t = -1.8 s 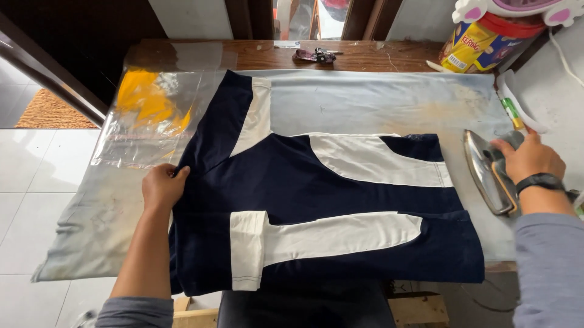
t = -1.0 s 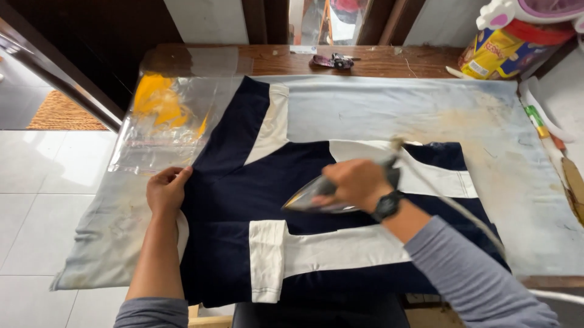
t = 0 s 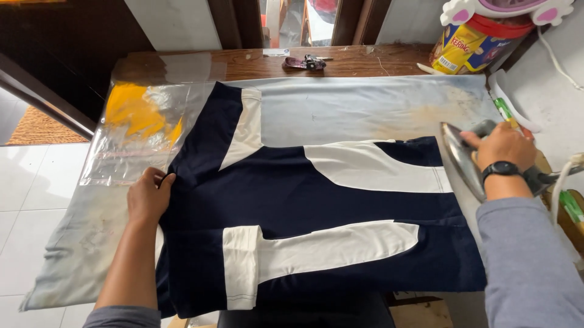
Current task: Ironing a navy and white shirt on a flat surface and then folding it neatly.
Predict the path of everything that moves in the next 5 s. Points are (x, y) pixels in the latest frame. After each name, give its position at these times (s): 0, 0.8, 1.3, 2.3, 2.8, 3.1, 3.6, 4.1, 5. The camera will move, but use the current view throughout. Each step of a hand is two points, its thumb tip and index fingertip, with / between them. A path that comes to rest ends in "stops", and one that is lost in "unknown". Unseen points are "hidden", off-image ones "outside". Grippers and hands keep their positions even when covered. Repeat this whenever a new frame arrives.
navy and white shirt: (310, 205) (307, 205) (312, 244) (321, 246) (322, 248) (327, 244) (319, 246) (313, 247) (315, 243)
gray corded clothes iron: (474, 159) (497, 159) stops
left hand: (172, 175)/(164, 179) (170, 151)/(173, 143) (152, 265)/(162, 265) (174, 270)/(170, 244) (177, 260)/(174, 244) (175, 251)/(173, 224) (154, 203)/(144, 198) (149, 203)/(149, 192) (154, 213)/(147, 202)
right hand: (460, 129)/(501, 137) (417, 149)/(410, 142) (477, 226)/(455, 223) (257, 239)/(246, 227) (234, 222)/(240, 212) (230, 209)/(240, 202) (237, 287)/(235, 223) (446, 182)/(458, 200) (448, 189)/(445, 179)

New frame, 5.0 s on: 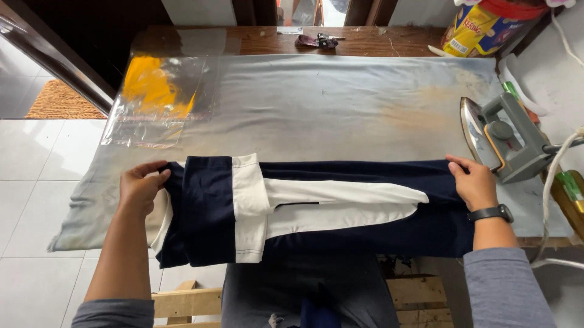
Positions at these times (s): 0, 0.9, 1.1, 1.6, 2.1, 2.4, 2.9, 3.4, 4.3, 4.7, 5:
gray corded clothes iron: (500, 138) (500, 138) (500, 138) (500, 138) (500, 138) (500, 138) (500, 138) (500, 138) (489, 137) (257, 175) (213, 183)
left hand: (170, 174)/(163, 163) (240, 193)/(240, 179) (265, 213)/(269, 225) (267, 220)/(281, 220) (274, 219)/(294, 213) (283, 220)/(302, 212) (312, 220)/(321, 218) (324, 226)/(338, 215) (199, 236)/(193, 225) (181, 226)/(174, 220) (178, 230)/(165, 221)
right hand: (450, 166)/(448, 157) (454, 178)/(462, 178) (458, 171)/(461, 173) (440, 187)/(437, 161) (448, 206)/(447, 159) (442, 190)/(457, 151) (437, 158)/(438, 159) (442, 163)/(443, 167) (480, 112)/(510, 108) (239, 179)/(263, 161) (188, 189)/(213, 168)

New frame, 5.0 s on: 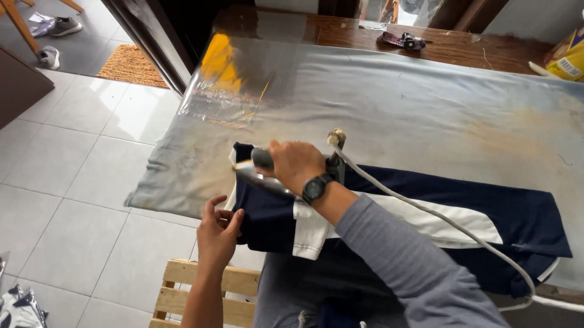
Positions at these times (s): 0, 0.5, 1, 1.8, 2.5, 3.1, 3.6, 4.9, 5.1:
navy and white shirt: (392, 219) (379, 230) (374, 220) (374, 222) (373, 224) (358, 219) (359, 219) (375, 222) (373, 221)
gray corded clothes iron: (278, 173) (309, 197) (424, 193) (506, 212) outside outside outside (482, 196) (480, 223)
left hand: (240, 213)/(228, 202) (225, 218)/(219, 203) (312, 176)/(308, 157) (324, 184)/(309, 154) (324, 187)/(310, 155) (320, 168)/(313, 166) (325, 166)/(317, 166) (386, 238)/(373, 178) (387, 240)/(372, 177)
right hand: (254, 175)/(280, 159) (291, 196)/(314, 177) (406, 193)/(429, 172) (490, 211)/(527, 201) (575, 172)/outside (509, 181)/(511, 183) (505, 186)/(511, 188) (454, 199)/(493, 186) (465, 227)/(490, 201)

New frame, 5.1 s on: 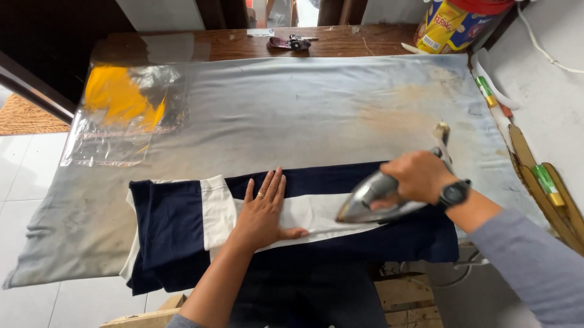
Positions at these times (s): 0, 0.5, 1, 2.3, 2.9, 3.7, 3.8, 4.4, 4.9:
navy and white shirt: (292, 221) (286, 222) (288, 223) (293, 217) (292, 220) (265, 229) (265, 226) (282, 200) (281, 199)
gray corded clothes iron: (388, 196) (340, 202) (297, 183) (491, 158) stops
left hand: (308, 236)/(284, 178) (242, 203)/(217, 173) (193, 204)/(167, 184) (296, 214)/(277, 179) (351, 271)/(350, 223) (364, 274)/(370, 274) (365, 270)/(372, 265) (361, 256)/(392, 243) (321, 269)/(332, 232)
right hand: (378, 202)/(392, 173) (331, 206)/(357, 184) (283, 185)/(304, 164) (415, 177)/(427, 152) (421, 192)/(438, 176) (345, 182)/(352, 157) (343, 188)/(349, 161) (374, 170)/(372, 126) (386, 168)/(398, 128)

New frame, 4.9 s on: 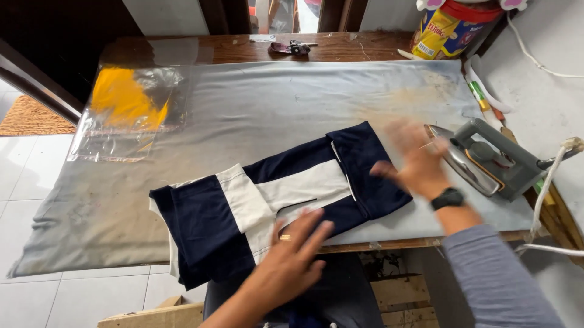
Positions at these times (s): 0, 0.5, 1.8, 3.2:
navy and white shirt: (278, 196) (278, 200) (279, 200) (294, 184)
gray corded clothes iron: (482, 159) (411, 156) (446, 160) (452, 170)
left hand: (316, 265)/(327, 228) (184, 272)/(166, 257) (189, 283)/(170, 278) (216, 216)/(232, 207)
right hand: (381, 169)/(392, 131) (393, 126)/(418, 131) (434, 132)/(470, 126) (255, 203)/(247, 174)

